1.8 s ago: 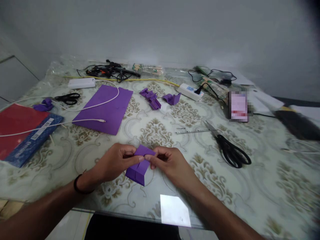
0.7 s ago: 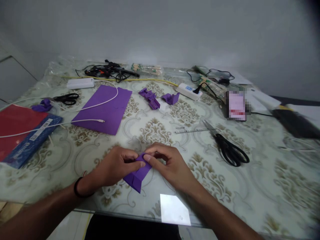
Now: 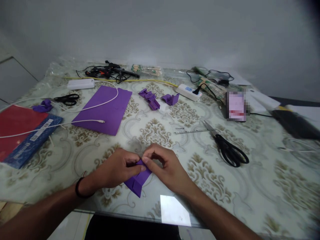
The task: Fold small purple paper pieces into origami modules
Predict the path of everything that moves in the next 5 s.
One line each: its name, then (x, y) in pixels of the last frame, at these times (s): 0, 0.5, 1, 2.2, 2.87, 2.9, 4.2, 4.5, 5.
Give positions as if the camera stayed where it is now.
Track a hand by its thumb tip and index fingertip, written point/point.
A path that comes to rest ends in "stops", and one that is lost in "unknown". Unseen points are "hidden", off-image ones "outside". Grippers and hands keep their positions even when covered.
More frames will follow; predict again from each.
small folded purple paper: (138, 178) (139, 178) (140, 175) (139, 169) (134, 160) (135, 160) (141, 165) stops
left hand: (143, 167)/(131, 173) (144, 163)/(127, 170) (144, 163)/(127, 168) (141, 152)/(132, 161) (136, 147)/(139, 149) (137, 147)/(140, 148) (139, 152)/(142, 148) (139, 150)/(137, 138) (141, 152)/(134, 154)
right hand: (143, 157)/(144, 163) (144, 155)/(146, 163) (145, 153)/(145, 157) (145, 151)/(147, 158) (145, 148)/(146, 151) (145, 148)/(146, 150) (149, 157)/(144, 155) (150, 156)/(145, 155) (147, 154)/(144, 154)

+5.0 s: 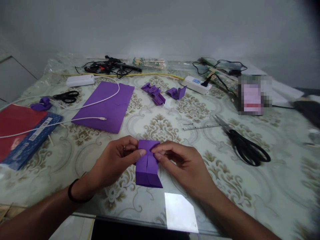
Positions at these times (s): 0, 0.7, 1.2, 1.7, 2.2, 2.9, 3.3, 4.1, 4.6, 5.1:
small folded purple paper: (148, 164) (150, 168) (145, 167) (146, 170) (145, 162) (146, 163) (145, 163) (143, 171) (143, 171) (144, 178)
left hand: (146, 151)/(139, 154) (148, 155)/(141, 157) (148, 157)/(145, 167) (147, 161)/(140, 172) (148, 154)/(147, 164) (145, 151)/(139, 150) (144, 149)/(138, 149) (147, 157)/(132, 168) (147, 161)/(127, 170) (147, 165)/(130, 174)
right hand: (154, 153)/(150, 154) (151, 155)/(151, 152) (148, 157)/(150, 160) (145, 159)/(150, 162) (149, 154)/(151, 153) (150, 153)/(154, 149) (150, 154)/(154, 149) (146, 159)/(157, 167) (147, 157)/(150, 162) (147, 161)/(151, 165)

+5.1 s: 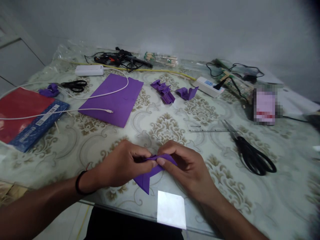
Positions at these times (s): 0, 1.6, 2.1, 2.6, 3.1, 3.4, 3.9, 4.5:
small folded purple paper: (150, 173) (151, 163) (151, 169) (153, 167) (145, 144) (151, 149) (156, 146) (157, 155)
right hand: (155, 157)/(158, 161) (155, 151)/(158, 160) (156, 157)/(164, 170) (158, 151)/(165, 163) (163, 160)/(158, 144) (158, 151)/(159, 150) (164, 147)/(165, 141) (163, 152)/(169, 152)

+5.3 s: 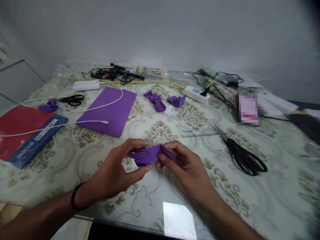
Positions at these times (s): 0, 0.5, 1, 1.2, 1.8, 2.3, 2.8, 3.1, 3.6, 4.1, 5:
small folded purple paper: (151, 154) (154, 152) (154, 159) (156, 161) (155, 161) (155, 150) (150, 149) (147, 150) (147, 153) (147, 148) (150, 168)
left hand: (145, 164)/(148, 147) (134, 153)/(142, 155) (139, 153)/(143, 152) (139, 158)/(145, 155) (138, 163)/(152, 167) (148, 166)/(140, 167) (150, 162)/(149, 170) (151, 160)/(152, 169) (151, 162)/(150, 170) (151, 160)/(147, 172) (149, 162)/(152, 150)
right hand: (158, 155)/(160, 154) (160, 153)/(161, 146) (159, 161)/(158, 161) (162, 162)/(160, 163) (159, 170)/(158, 166) (157, 165)/(161, 170) (156, 161)/(165, 147) (153, 158)/(154, 171) (155, 156)/(155, 172) (151, 158)/(156, 176) (157, 158)/(154, 152)

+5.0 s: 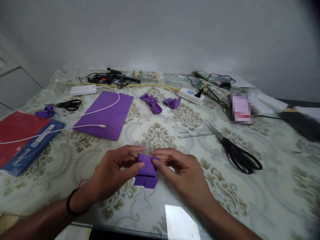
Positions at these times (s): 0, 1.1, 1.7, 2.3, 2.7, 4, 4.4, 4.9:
small folded purple paper: (147, 171) (147, 170) (146, 165) (147, 163) (146, 165) (146, 179) (146, 179) (144, 166)
left hand: (145, 164)/(148, 152) (141, 162)/(148, 164) (142, 162)/(145, 163) (143, 160)/(140, 145) (143, 163)/(131, 174) (144, 174)/(131, 187) (144, 173)/(131, 185) (145, 163)/(141, 173)
right hand: (153, 160)/(150, 155) (156, 162)/(149, 163) (153, 164)/(147, 162) (149, 160)/(153, 158) (145, 163)/(148, 162) (144, 170)/(147, 176) (144, 167)/(147, 171) (145, 167)/(153, 179)

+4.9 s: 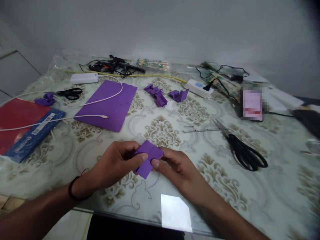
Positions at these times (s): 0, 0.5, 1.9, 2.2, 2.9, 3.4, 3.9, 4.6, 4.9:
small folded purple paper: (147, 158) (148, 159) (147, 156) (149, 157) (148, 154) (154, 155) (151, 155) (153, 153) (153, 151)
left hand: (148, 156)/(144, 165) (147, 157)/(138, 168) unknown

